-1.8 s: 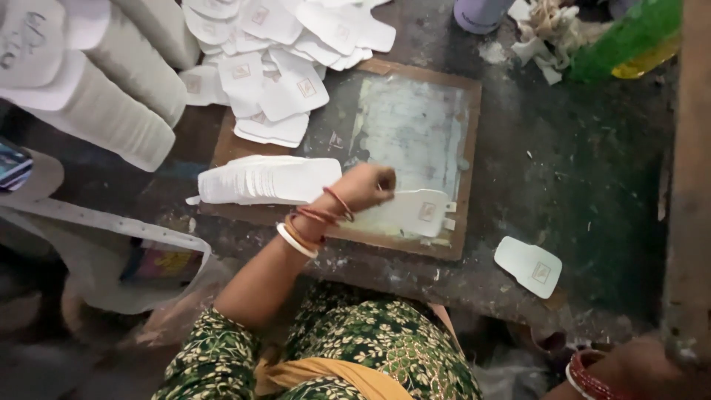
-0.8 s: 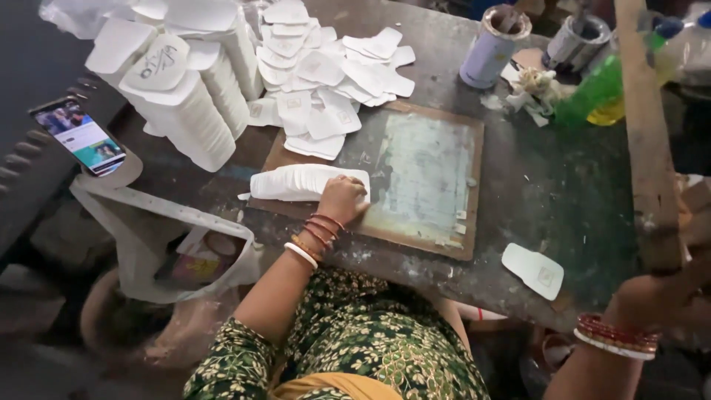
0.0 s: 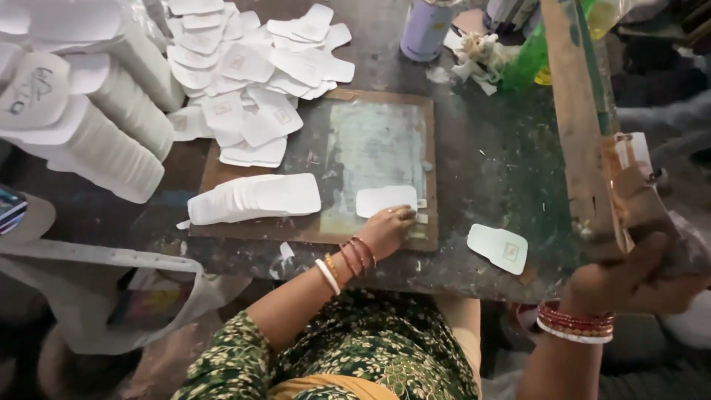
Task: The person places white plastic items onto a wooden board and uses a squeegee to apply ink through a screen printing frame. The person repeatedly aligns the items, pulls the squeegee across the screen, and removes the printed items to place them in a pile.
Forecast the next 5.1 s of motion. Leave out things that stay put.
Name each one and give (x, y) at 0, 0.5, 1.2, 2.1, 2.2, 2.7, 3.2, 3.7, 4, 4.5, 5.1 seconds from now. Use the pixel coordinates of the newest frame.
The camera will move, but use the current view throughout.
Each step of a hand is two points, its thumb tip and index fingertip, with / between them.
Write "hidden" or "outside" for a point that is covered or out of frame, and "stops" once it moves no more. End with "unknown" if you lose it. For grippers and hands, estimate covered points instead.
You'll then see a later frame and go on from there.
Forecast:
wooden screen printing frame with green mesh: (589, 128) (548, 137) (571, 159) (485, 181) stops
small squeegee: (633, 178) (560, 207) (610, 221) (483, 229) (504, 226) (462, 240) (479, 239) (501, 236) (508, 236) (513, 235) (509, 240)
green plastic bottle with blue cap: (529, 58) (529, 58) (529, 58) (529, 58) (529, 58) (529, 58) (529, 58) (572, 26) (542, 64) (481, 110) (542, 50)
flat white plastic piece: (386, 201) (381, 207) (377, 197) (359, 207) stops
left hand: (405, 228)/(415, 222) (410, 259)/(417, 255) (401, 222)/(409, 213) (372, 275)/(350, 270) (374, 277)/(350, 273) (375, 275)/(349, 271) (447, 163)/(429, 165) (560, 57)/(541, 14) (496, 116)/(531, 109) (452, 158)/(477, 160) (517, 84)/(529, 34)
right hand: (657, 236)/(681, 233) (582, 245)/(595, 245) (619, 260)/(610, 260) (477, 233)/(480, 227) (502, 230)/(507, 226) (459, 242)/(468, 239) (484, 263)/(482, 242) (500, 245)/(507, 233) (503, 240)/(511, 236) (511, 239)/(518, 239) (505, 245)/(513, 243)

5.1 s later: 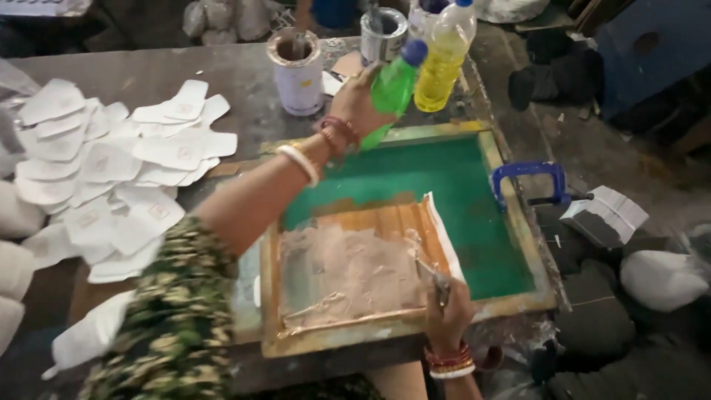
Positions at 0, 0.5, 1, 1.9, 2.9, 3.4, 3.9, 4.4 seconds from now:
small squeegee: (435, 278) (433, 277) (425, 256) (398, 278) (347, 305) (407, 290) (389, 286) (390, 253)
green plastic bottle with blue cap: (391, 94) (419, 61) (406, 86) stops
left hand: (395, 119)/(390, 68) (421, 97)/(395, 50) (263, 355)/(253, 353) (296, 360)/(280, 357) (292, 369)/(278, 360) (285, 364)/(275, 358) stops
right hand: (433, 284)/(440, 280) (431, 281)/(437, 276) (414, 259)/(426, 261) (392, 280)/(404, 279) (352, 309)/(346, 299) (426, 289)/(412, 301) (409, 296)/(395, 287) (406, 259)/(398, 251)

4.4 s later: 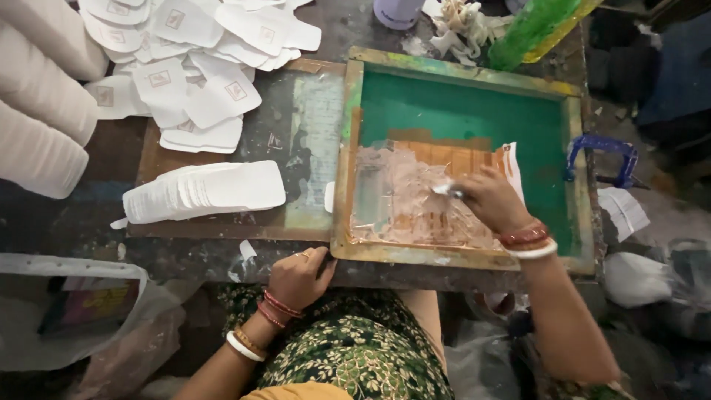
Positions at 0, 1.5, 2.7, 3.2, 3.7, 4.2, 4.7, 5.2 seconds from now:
wooden screen printing frame with green mesh: (464, 162) (464, 162) (464, 162) (464, 162) (460, 173) (531, 133) (550, 137) (535, 139)
small squeegee: (448, 191) (427, 233) (424, 201) (372, 180) (381, 241) (568, 264) hidden hidden
flat white plastic piece: (329, 197) (329, 197) (329, 197) (329, 197) (329, 197) (350, 215) (163, 37) (163, 37)
left hand: (334, 262)/(325, 258) (333, 261)/(323, 259) (337, 264)/(323, 264) (341, 267)/(319, 261) (341, 270)/(328, 256) (335, 212)/(326, 202) (262, 187)/(248, 170) (341, 226)/(350, 213)
right hand: (461, 201)/(456, 192) (443, 230)/(432, 227) (424, 202)/(431, 191) (379, 194)/(370, 180) (389, 260)/(381, 239) (562, 275)/(578, 269) (578, 274)/(572, 270) (584, 280)/(599, 275)

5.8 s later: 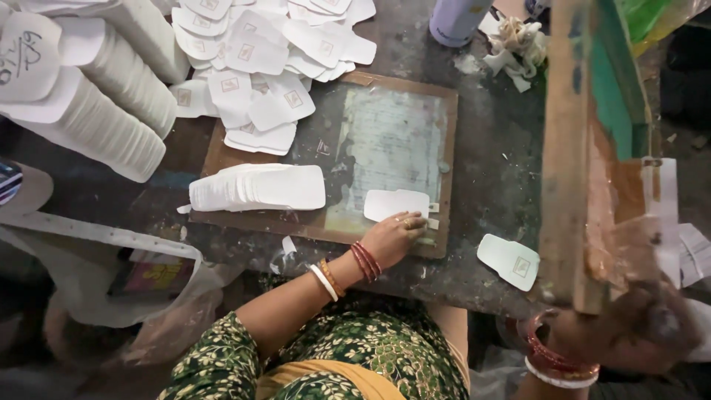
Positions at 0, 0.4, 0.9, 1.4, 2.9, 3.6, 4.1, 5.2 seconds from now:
wooden screen printing frame with green mesh: (598, 156) (514, 190) (504, 192) (540, 174) (591, 152) (510, 199) (507, 200) (565, 165)
small squeegee: (644, 267) (430, 240) (409, 248) (513, 273) (613, 272) (428, 229) (410, 252) (568, 282)
flat white plastic piece: (397, 206) (368, 208) (368, 208) (410, 221) (264, 79) stops
flat white plastic piece: hidden hidden hidden hidden (400, 205) (257, 45) stops
left hand: (412, 239)/(425, 232) (390, 280)/(371, 269) (383, 276)/(361, 266) (392, 215)/(380, 198) (417, 238)/(428, 225) (390, 275)/(368, 269) (386, 277)/(363, 265) (325, 217)/(322, 198)
right hand: (646, 290)/(655, 289) (430, 239)/(426, 224) (411, 270)/(400, 251) (504, 281)/(516, 273) (616, 303)/(638, 294) (426, 230)/(430, 225) (414, 275)/(404, 258) (557, 292)/(573, 281)

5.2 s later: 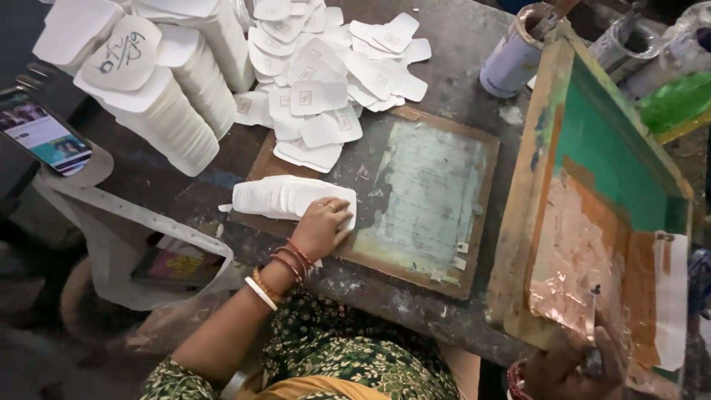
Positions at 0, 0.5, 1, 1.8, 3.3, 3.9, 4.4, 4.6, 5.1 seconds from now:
wooden screen printing frame with green mesh: (600, 217) (613, 209) (614, 201) (539, 240) (614, 215) (629, 214) (539, 242) (539, 242) (551, 229)
small squeegee: (593, 333) (637, 325) (636, 338) (435, 237) (636, 335) (660, 345) (451, 238) (438, 221) (496, 312)
flat white plastic piece: (329, 204) (421, 220) (421, 235) (313, 62) stops
flat white plastic piece: hidden hidden hidden hidden (379, 232) (421, 236) (311, 63) stops
left hand: (350, 231)/(350, 212) (438, 250)/(448, 238) (435, 271)/(448, 268) (395, 299)/(375, 286) (396, 261)/(400, 251) (434, 273)/(446, 265) (400, 302)/(379, 290) (395, 301)/(378, 287) (413, 306)/(411, 286)
right hand: (581, 341)/(599, 334) (627, 350)/(646, 344) (624, 350)/(646, 344) (435, 257)/(427, 241) (618, 358)/(630, 350) (646, 370)/(668, 365) (451, 243)/(455, 237) (443, 231)/(435, 219) (483, 303)/(489, 298)

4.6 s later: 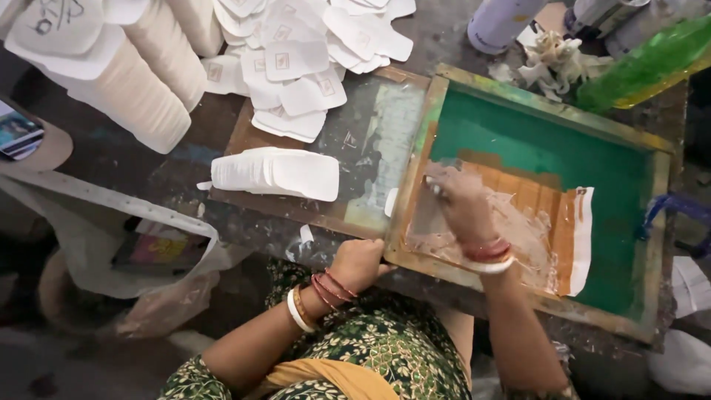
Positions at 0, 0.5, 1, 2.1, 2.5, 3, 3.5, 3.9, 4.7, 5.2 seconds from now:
wooden screen printing frame with green mesh: (533, 202) (551, 187) (593, 185) (618, 163) (582, 172) (533, 202) (560, 189) (576, 184) (606, 171) (611, 168)
small squeegee: (434, 187) (497, 272) (581, 292) (644, 283) (565, 284) (431, 186) (504, 274) (547, 281) (621, 296) (623, 297)
flat white plastic piece: hidden hidden hidden (442, 197) (414, 210) (414, 210) (414, 210) (379, 175) outside outside
flat white plastic piece: hidden hidden hidden hidden hidden hidden hidden hidden (404, 189) (415, 208)
left hand: (393, 269)/(376, 257) (414, 273)/(411, 253) (387, 140)/(382, 136) (427, 234)/(442, 221) (424, 261)/(432, 258) (397, 268)/(373, 250) (422, 245)/(413, 233) (369, 156)/(366, 154) (416, 225)/(429, 211) (427, 245)/(443, 235)
right hand: (439, 197)/(431, 186) (484, 265)/(490, 259) (569, 287)/(586, 282) (639, 306)/(657, 300) (555, 278)/(559, 272) (434, 200)/(430, 191) (491, 275)/(497, 265) (543, 284)/(555, 277) (618, 309)/(632, 305) (615, 311)/(632, 305)

